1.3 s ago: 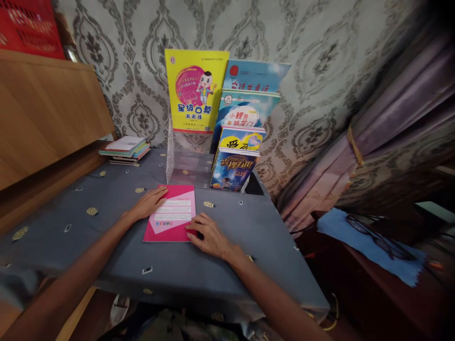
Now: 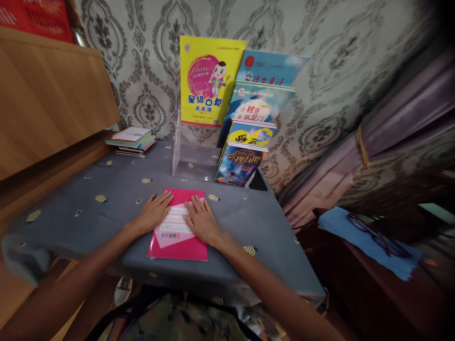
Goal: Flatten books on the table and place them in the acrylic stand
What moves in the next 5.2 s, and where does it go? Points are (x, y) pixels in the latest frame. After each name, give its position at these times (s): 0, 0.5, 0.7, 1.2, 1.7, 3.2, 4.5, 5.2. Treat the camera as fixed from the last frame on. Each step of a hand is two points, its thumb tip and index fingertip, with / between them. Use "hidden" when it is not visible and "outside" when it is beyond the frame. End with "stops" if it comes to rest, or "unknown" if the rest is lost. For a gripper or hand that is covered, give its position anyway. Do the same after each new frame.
pink picture puzzle book: (180, 224) (181, 253) (182, 258) (182, 261) (196, 201) (189, 211) stops
left hand: (169, 207)/(174, 197) (160, 241)/(175, 229) (146, 261)/(168, 247) (151, 270)/(166, 249) (163, 194)/(170, 196) (175, 187)/(183, 181) (186, 188)/(192, 185) (198, 204)/(209, 203)
right hand: (184, 216)/(185, 202) (185, 242)/(187, 223) (188, 246)/(187, 229) (224, 287)/(203, 265) (220, 213)/(213, 218) (181, 201)/(180, 191) (212, 190)/(207, 181) (212, 191)/(207, 182)

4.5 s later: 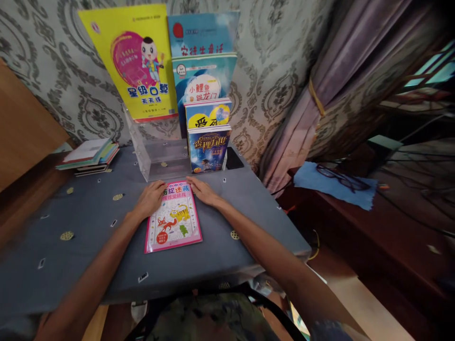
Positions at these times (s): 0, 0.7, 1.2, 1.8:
left hand: (163, 192)/(169, 187) (179, 205)/(190, 200) (181, 242)/(201, 242) (183, 241)/(196, 237)
right hand: (190, 185)/(183, 178) (190, 187)/(183, 179) (188, 189)/(183, 180) (186, 214)/(181, 203)

